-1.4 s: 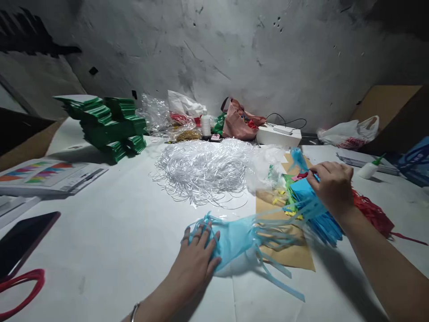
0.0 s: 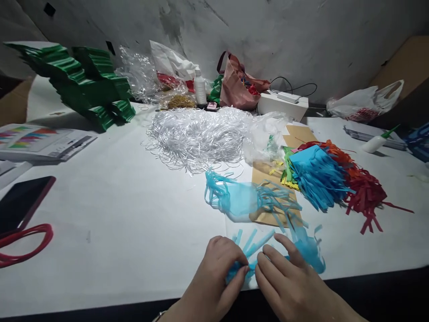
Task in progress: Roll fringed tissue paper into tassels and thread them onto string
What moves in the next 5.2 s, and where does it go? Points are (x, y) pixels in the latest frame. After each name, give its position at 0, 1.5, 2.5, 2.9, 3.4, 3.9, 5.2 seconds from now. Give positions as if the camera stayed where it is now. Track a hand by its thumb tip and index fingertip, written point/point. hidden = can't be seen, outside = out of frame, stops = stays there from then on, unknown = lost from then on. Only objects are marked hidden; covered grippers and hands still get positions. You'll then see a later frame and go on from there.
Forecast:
light blue fringed tissue paper: (253, 267) (245, 270) (259, 261) (255, 258) (264, 262) (260, 249) (246, 259)
left hand: (241, 266)/(247, 271) (220, 278)/(232, 271) (243, 274)/(257, 268) (199, 236)/(207, 240) (257, 265)/(265, 260) (235, 257)/(242, 254) (227, 258)/(232, 264)
right hand: (266, 277)/(255, 270) (263, 273)/(260, 277) (252, 257)/(254, 258) (261, 258)/(263, 258) (259, 258)/(261, 260) (290, 250)/(287, 251) (263, 251)/(261, 261)

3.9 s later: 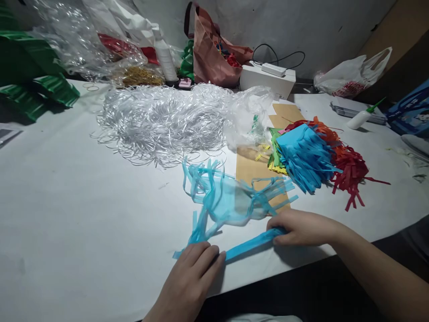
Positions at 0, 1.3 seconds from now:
light blue fringed tissue paper: (247, 246) (232, 259)
left hand: (216, 264)/(227, 256) (211, 261)/(216, 267)
right hand: (279, 242)/(275, 242) (249, 248)/(248, 258)

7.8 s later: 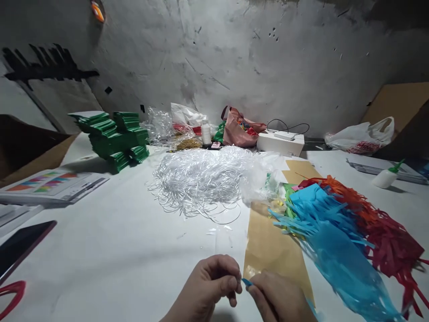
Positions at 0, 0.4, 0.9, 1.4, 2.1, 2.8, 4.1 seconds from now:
light blue fringed tissue paper: (246, 283) (242, 285) (243, 292) (242, 291) (242, 285) (243, 290) (245, 291)
left hand: (242, 281)/(237, 278) (237, 281)/(234, 282) (237, 285)/(235, 288) (238, 285)/(239, 291) (241, 281)/(239, 286) (241, 286)/(241, 290) (227, 286)/(233, 296)
right hand: (252, 290)/(246, 299) (244, 287)/(249, 309) (240, 292)/(238, 314) (241, 293)/(242, 306) (245, 284)/(241, 294) (246, 292)/(244, 298) (243, 296)/(236, 286)

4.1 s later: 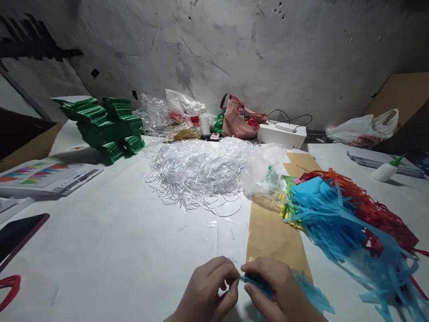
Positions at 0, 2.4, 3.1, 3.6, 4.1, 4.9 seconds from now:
light blue fringed tissue paper: (247, 280) (156, 211) stops
light blue fringed tissue paper: (372, 249) (347, 320) (216, 305) (221, 297) (201, 302) (203, 307)
left hand: (231, 278)/(238, 288) outside/(353, 312) (117, 298)/(154, 271) outside unknown

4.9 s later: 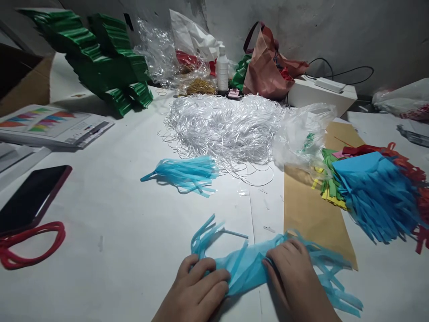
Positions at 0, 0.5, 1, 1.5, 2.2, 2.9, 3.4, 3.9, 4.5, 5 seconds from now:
left hand: (220, 289)/(229, 295) (217, 277)/(221, 289) (220, 266)/(225, 278) (217, 262)/(222, 273) (234, 278)/(242, 255) (225, 256)/(232, 259) (215, 259)/(224, 253) (235, 287)/(247, 281) (222, 256)/(224, 268) (220, 274)/(233, 274)
right hand: (270, 258)/(268, 272) (272, 270)/(267, 277) (274, 271)/(267, 277) (275, 271)/(267, 279) (265, 254)/(269, 271) (272, 245)/(268, 252) (273, 291)/(256, 279) (273, 285)/(258, 276) (276, 248)/(276, 263) (280, 267)/(275, 271)

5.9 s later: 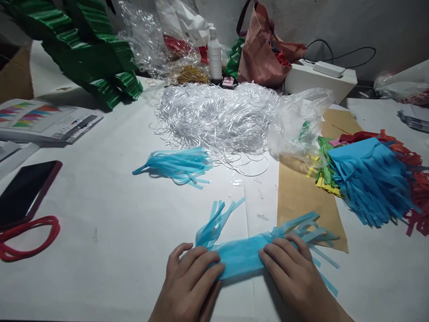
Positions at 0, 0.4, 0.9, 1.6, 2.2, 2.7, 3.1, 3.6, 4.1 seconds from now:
light blue fringed tissue paper: (241, 257) (234, 258) (233, 259) (232, 269) (233, 270) (230, 263) (230, 262) (237, 271) (232, 260)
left hand: (217, 273)/(226, 270) (219, 277)/(224, 278) (220, 280)/(224, 279) (213, 285)/(224, 280) (218, 292)/(228, 291) (214, 281)/(218, 283) (197, 286)/(215, 280) (212, 284)/(222, 281) (200, 258)/(202, 266)
right hand: (272, 268)/(256, 258) (237, 279)/(226, 280) (236, 275)/(231, 283) (237, 279)/(229, 287) (237, 277)/(235, 296) (260, 282)/(238, 263) (265, 275)/(244, 258) (273, 286)/(253, 272) (263, 247)/(261, 261)

